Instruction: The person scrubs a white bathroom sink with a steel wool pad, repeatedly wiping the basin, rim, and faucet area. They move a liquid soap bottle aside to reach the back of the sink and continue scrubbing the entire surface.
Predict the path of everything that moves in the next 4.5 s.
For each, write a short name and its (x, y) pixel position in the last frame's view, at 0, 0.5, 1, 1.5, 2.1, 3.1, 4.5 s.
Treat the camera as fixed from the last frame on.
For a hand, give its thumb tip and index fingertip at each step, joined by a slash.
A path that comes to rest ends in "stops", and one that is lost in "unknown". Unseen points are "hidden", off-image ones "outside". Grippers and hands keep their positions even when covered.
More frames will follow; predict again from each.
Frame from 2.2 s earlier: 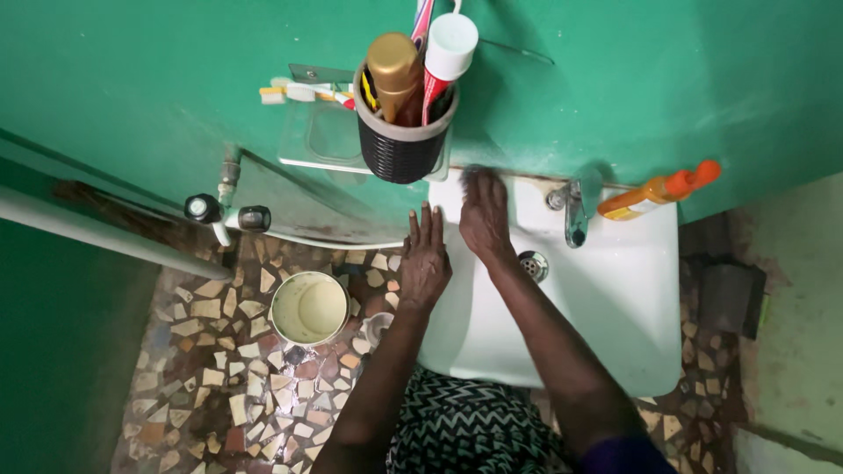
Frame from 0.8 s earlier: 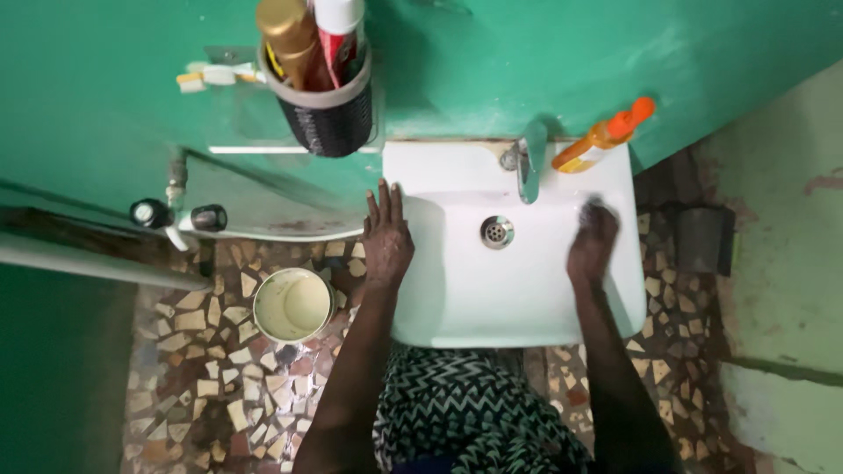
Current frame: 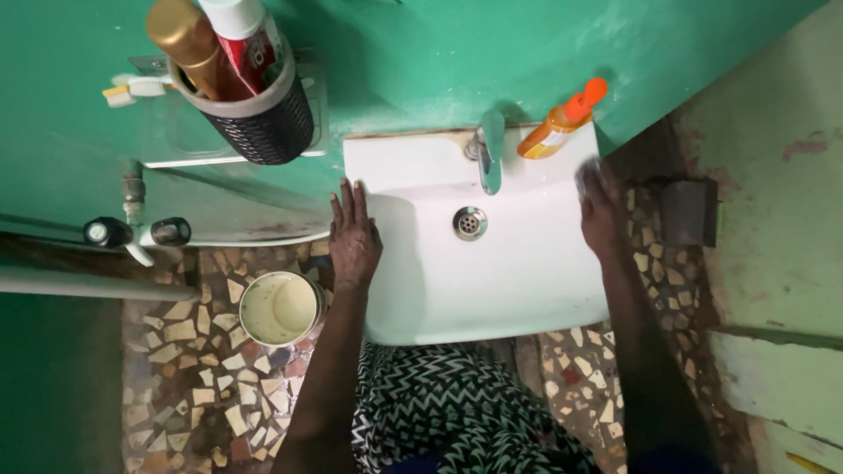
steel wool pad: (589, 174) (538, 288) (551, 268) (532, 276) (518, 288) (399, 301) (430, 271)
left hand: (370, 222)/(354, 182) (371, 221)/(356, 183) (378, 244)/(362, 205) (395, 305)/(387, 278) (380, 300)/(395, 279) (353, 306)/(334, 263) (351, 293)/(323, 257)
right hand: (583, 197)/(585, 171) (532, 301)/(529, 287) (544, 283)/(535, 271) (527, 292)/(515, 281) (518, 293)/(501, 285) (411, 322)/(400, 299) (434, 288)/(424, 272)

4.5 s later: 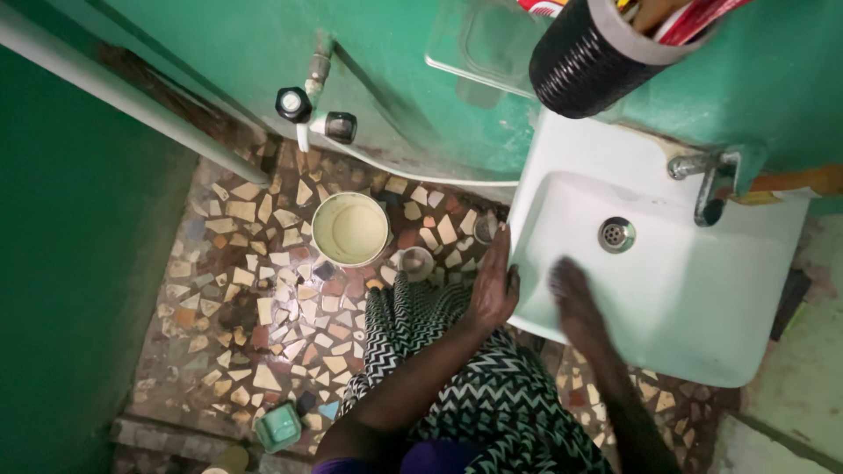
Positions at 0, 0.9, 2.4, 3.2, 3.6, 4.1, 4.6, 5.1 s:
steel wool pad: (564, 273) (654, 248) (686, 274) (575, 257) (646, 170) (582, 134) (637, 148) (562, 144)
left hand: (512, 270)/(502, 226) (512, 281)/(519, 239) (557, 294)/(561, 255) (565, 277)/(559, 233) (572, 276)/(562, 227) (574, 274)/(547, 217) stops
right hand: (563, 291)/(556, 270) (626, 258)/(653, 231) (683, 297)/(681, 276) (573, 268)/(568, 256) (637, 194)/(652, 163) (584, 163)/(577, 131) (629, 170)/(637, 145) (571, 174)/(564, 140)

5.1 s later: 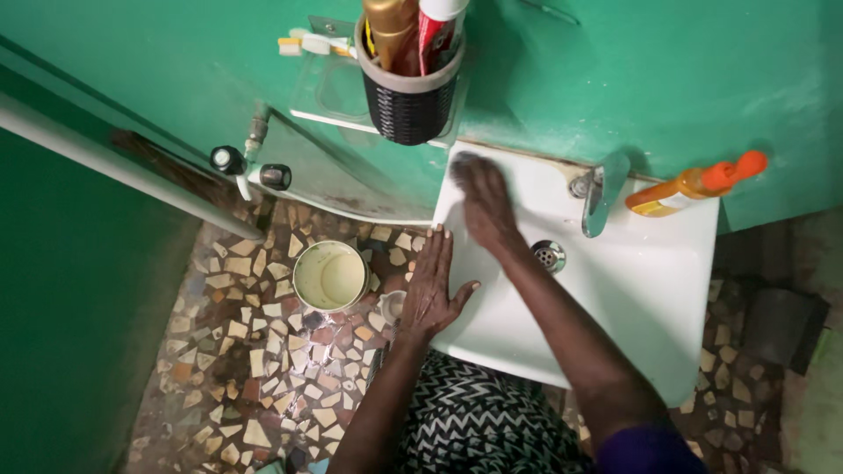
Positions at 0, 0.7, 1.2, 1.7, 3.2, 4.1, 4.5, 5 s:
steel wool pad: (462, 169) (468, 224) (633, 268) (531, 328) (557, 366) (639, 304) (630, 332) (696, 238)
left hand: (478, 284)/(444, 232) (480, 288)/(448, 234) (462, 293)/(455, 252) (452, 291)/(457, 259) (478, 336)/(476, 307) (476, 332)/(475, 306) stops
right hand: (476, 195)/(463, 165) (478, 245)/(473, 219) (618, 297)/(625, 264) (531, 351)/(525, 323) (555, 374)/(551, 358) (647, 334)/(638, 303) (636, 356)/(622, 331) (690, 256)/(704, 229)

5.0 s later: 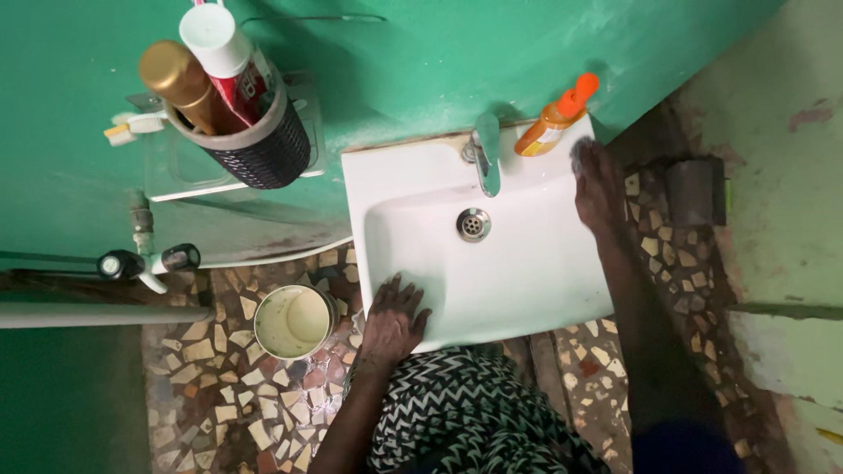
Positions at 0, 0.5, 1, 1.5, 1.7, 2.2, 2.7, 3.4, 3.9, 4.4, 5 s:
steel wool pad: (581, 154) (582, 151) (558, 152) (536, 145) (574, 135) (554, 145) (570, 143) (630, 254) (638, 276) (498, 324) (501, 323)
orange liquid soap bottle: (553, 121) (553, 121) (551, 120) (531, 115) stops
left hand: (426, 311)/(419, 290) (426, 310)/(418, 289) (426, 309)/(418, 289) (425, 309)/(419, 290) (425, 309)/(418, 291) (425, 309)/(419, 292) (425, 309)/(419, 291) (426, 309)/(420, 290) (427, 304)/(421, 286) (419, 301)/(412, 285) (403, 299)/(389, 272)
right hand: (583, 172)/(584, 144) (583, 164)/(584, 144) (558, 164)/(561, 133) (538, 162)/(535, 132) (577, 159)/(567, 136) (559, 165)/(551, 141) (565, 156)/(563, 135) (608, 258)/(632, 243) (611, 279)/(647, 264) (498, 347)/(487, 325) (500, 346)/(490, 321)

